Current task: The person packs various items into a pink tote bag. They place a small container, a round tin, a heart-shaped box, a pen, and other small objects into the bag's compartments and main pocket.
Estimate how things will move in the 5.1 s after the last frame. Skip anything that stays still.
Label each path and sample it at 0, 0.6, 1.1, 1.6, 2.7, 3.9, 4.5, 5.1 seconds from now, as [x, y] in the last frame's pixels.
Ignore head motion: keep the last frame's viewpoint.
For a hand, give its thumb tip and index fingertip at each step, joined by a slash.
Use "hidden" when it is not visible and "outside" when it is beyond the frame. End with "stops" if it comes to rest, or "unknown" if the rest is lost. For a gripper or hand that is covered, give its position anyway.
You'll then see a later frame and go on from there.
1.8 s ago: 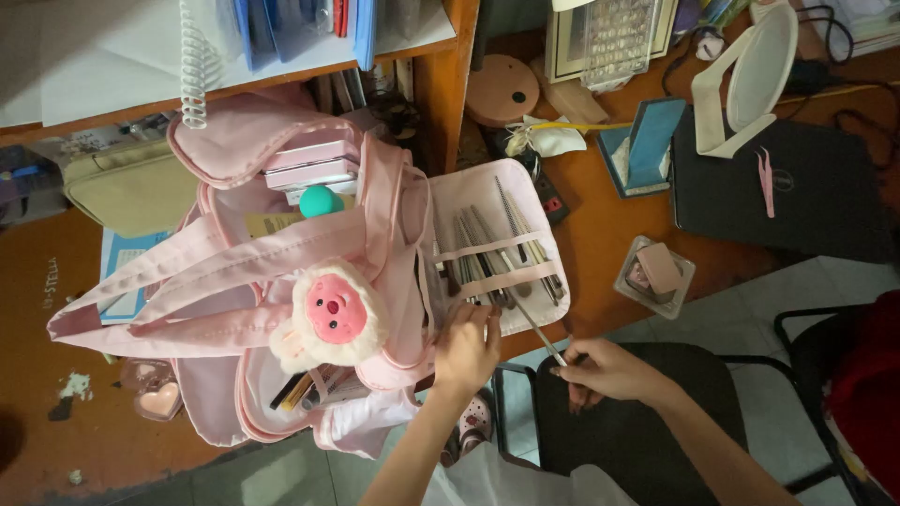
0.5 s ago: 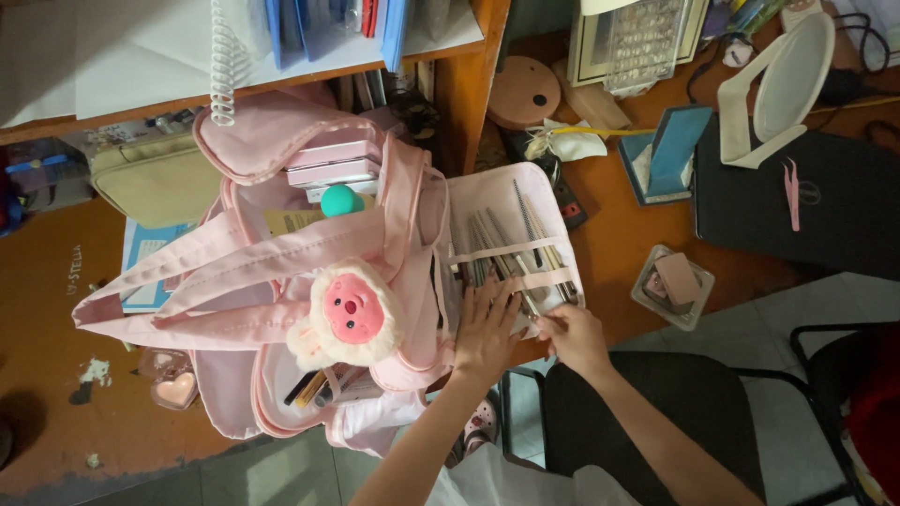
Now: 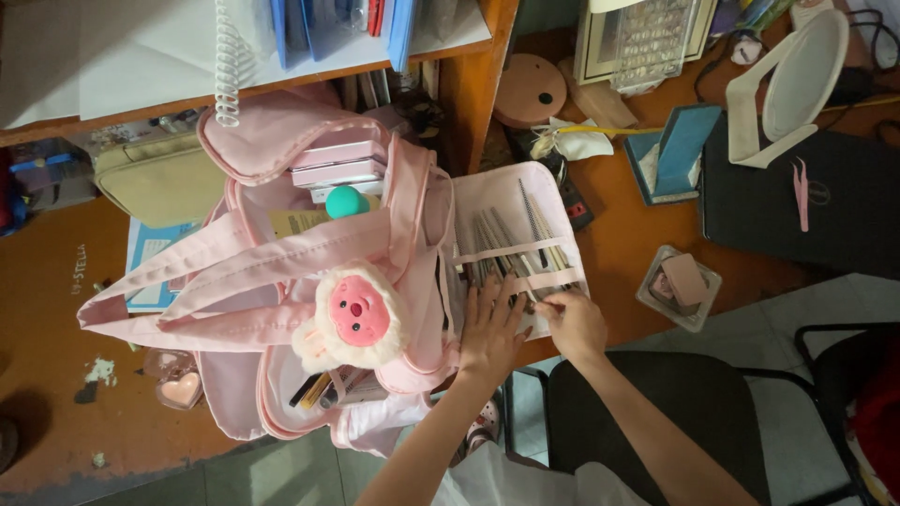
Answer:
silver-handled makeup brush: [519, 268] [504, 249] stops
thin dark gray makeup brush: [537, 239] [537, 239] [543, 233] [547, 255] [583, 323] [561, 310] [570, 309] [579, 317]
left hand: [529, 331]/[526, 293] [544, 320]/[538, 285] [542, 322]/[529, 283] [538, 319]/[527, 282] [556, 336]/[558, 310] [562, 306]/[575, 275] [572, 314]/[584, 289] [559, 319]/[572, 292]
right hand: [536, 307]/[545, 302] [572, 277]/[575, 270] [529, 266]/[543, 267] [537, 271]/[554, 279] [596, 363]/[603, 380] [564, 315]/[561, 308] [572, 324]/[567, 314] [578, 315]/[585, 301]

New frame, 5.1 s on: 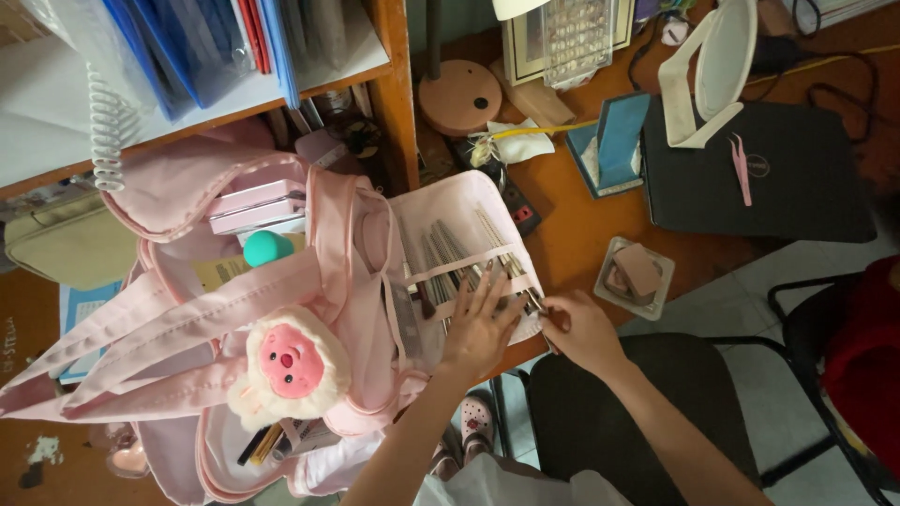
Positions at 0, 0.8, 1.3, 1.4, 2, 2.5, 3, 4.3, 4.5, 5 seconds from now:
thin dark gray makeup brush: [539, 322] [536, 326] hidden hidden hidden [559, 304] [559, 304] hidden hidden hidden
pink tweezers: [741, 170] [741, 170] [741, 170] [741, 170] [741, 170] [740, 168] [749, 170] [528, 369] [517, 360] [476, 323]
left hand: [519, 326]/[529, 297] [536, 347]/[543, 303] [547, 329]/[540, 287] [543, 302]/[536, 268] [555, 225]/[563, 214] [556, 210]/[551, 208] [534, 213]/[534, 207] [497, 340]/[496, 361] [489, 331]/[490, 333] [472, 332]/[461, 309]
right hand: [539, 319]/[546, 303] [555, 317]/[552, 299] [576, 322]/[568, 308] [592, 318]/[582, 307] [717, 210]/[721, 214] [723, 162]/[736, 177] [743, 158]/[747, 177] [557, 376]/[549, 372] [548, 369]/[543, 365] [485, 333]/[487, 329]

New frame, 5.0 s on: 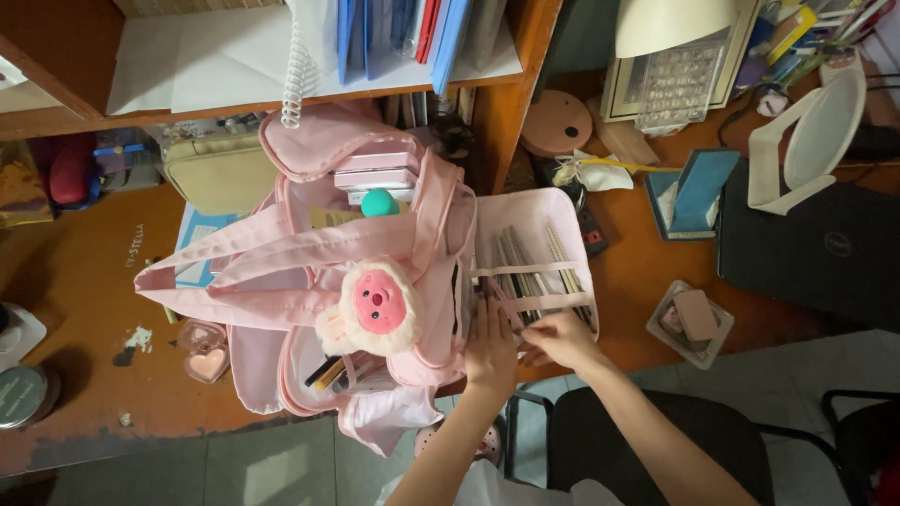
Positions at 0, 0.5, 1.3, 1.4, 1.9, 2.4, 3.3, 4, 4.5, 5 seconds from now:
pink tweezers: [515, 320] [507, 315] [498, 298] [498, 295] [495, 287] [490, 283] hidden hidden hidden hidden
left hand: [506, 331]/[501, 307] [507, 340]/[500, 307] [504, 327]/[495, 308] [504, 321]/[497, 305] [506, 358]/[498, 308] [499, 367]/[501, 314] [504, 381]/[522, 344] [531, 348]/[537, 318] [480, 365]/[486, 356] [430, 351]/[440, 340]
right hand: [517, 334]/[519, 332] [519, 328]/[519, 331] [515, 319]/[516, 317] [516, 317]/[516, 315] [507, 301]/[524, 322] [495, 294]/[511, 314] [533, 323]/[533, 331] [713, 332]/[706, 360] [596, 273]/[608, 260] [578, 273]/[570, 276]

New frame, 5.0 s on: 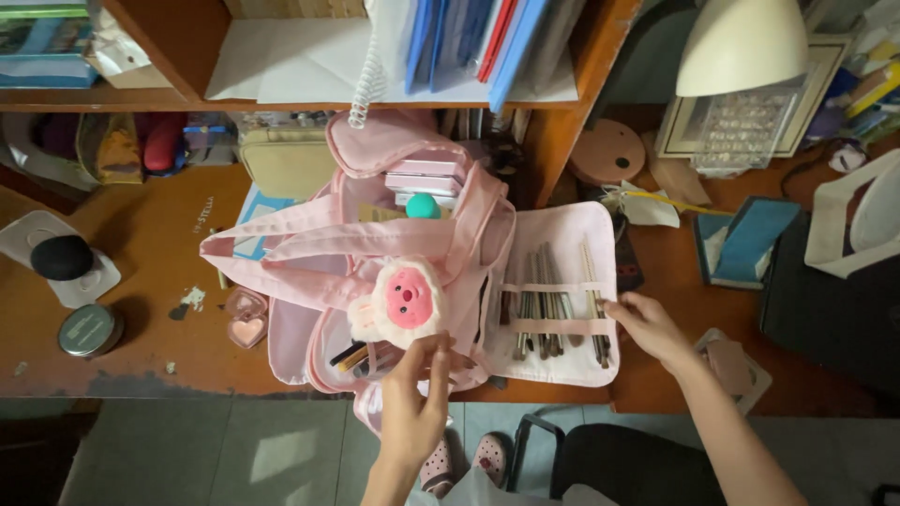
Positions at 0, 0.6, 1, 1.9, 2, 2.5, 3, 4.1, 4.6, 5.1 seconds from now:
pink tote bag with plush charm: [398, 264] [393, 269] [387, 266] [392, 266] [396, 263] [392, 268] [400, 260] [393, 256] [395, 252] [397, 240]
left hand: [443, 350]/[455, 342] [425, 337]/[438, 325] [410, 325]/[425, 314] [476, 260]/[451, 265] [479, 257]/[458, 261] [491, 243]/[475, 254] [499, 230]/[485, 247] [465, 239]/[451, 244] stops
right hand: [608, 305]/[600, 307] [571, 295]/[562, 296] [548, 284]/[550, 298] [454, 299]/[467, 293] [457, 294]/[469, 290] [520, 288]/[516, 296] [518, 361]/[498, 362] [502, 186]/[505, 197] [501, 173]/[507, 180] [492, 133]/[496, 146]

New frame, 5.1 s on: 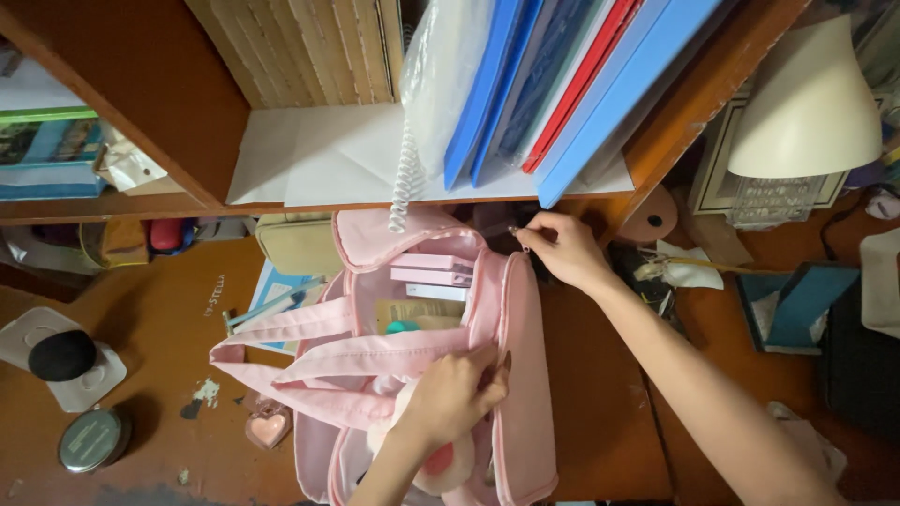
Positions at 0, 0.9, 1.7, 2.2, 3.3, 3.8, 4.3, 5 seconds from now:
pink tote bag with plush charm: [422, 363] [424, 372] [430, 370] [428, 368] [430, 365] [431, 354] [426, 373] [425, 391]
left hand: [502, 377]/[489, 381] [482, 309]/[473, 318] [524, 298]/[506, 281] [532, 281]/[510, 259] [523, 428]/[511, 410] [514, 375]/[505, 368] [410, 440]/[395, 404] [535, 479]/[507, 443]
right hand: [519, 234]/[524, 247] [516, 263]/[507, 265] [524, 301]/[515, 297] [521, 317]/[516, 314] [524, 472]/[529, 462] outside [568, 504]/[567, 475] [641, 438]/[588, 426]

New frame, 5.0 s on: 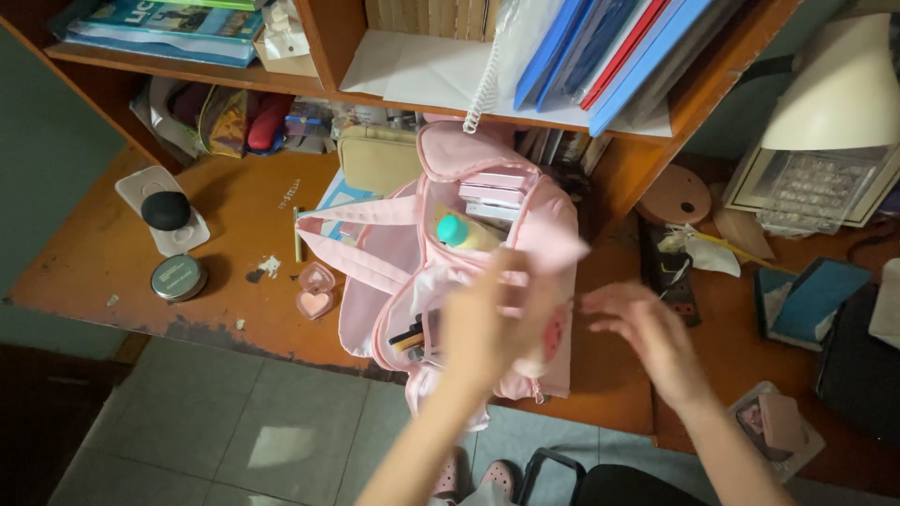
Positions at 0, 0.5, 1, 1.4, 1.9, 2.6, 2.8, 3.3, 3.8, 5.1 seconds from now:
pink tote bag with plush charm: [461, 270] [462, 272] [471, 271] [498, 260] stops
pink heart-shaped compact: [315, 292] [315, 292] [315, 292] [315, 292] [315, 292] [275, 270] [265, 267] [302, 292] [315, 306] [319, 263]
left hand: [551, 288]/[534, 268] [671, 370]/[686, 332] [461, 328]/[471, 299] [270, 289]/[276, 271] [224, 284]/[236, 274] [229, 274]/[248, 263] [213, 247]/[290, 261] [287, 265]/[331, 268] [309, 284]/[361, 293] [149, 243]/[151, 234]
right hand: [636, 299]/[594, 296] [683, 324]/[680, 285] [668, 290]/[665, 259] [492, 227]/[494, 204] [336, 246]/[341, 237] [276, 233]/[277, 239] [271, 224]/[272, 232] [292, 266]/[301, 282] [293, 309]/[285, 310] [304, 272]/[313, 253]

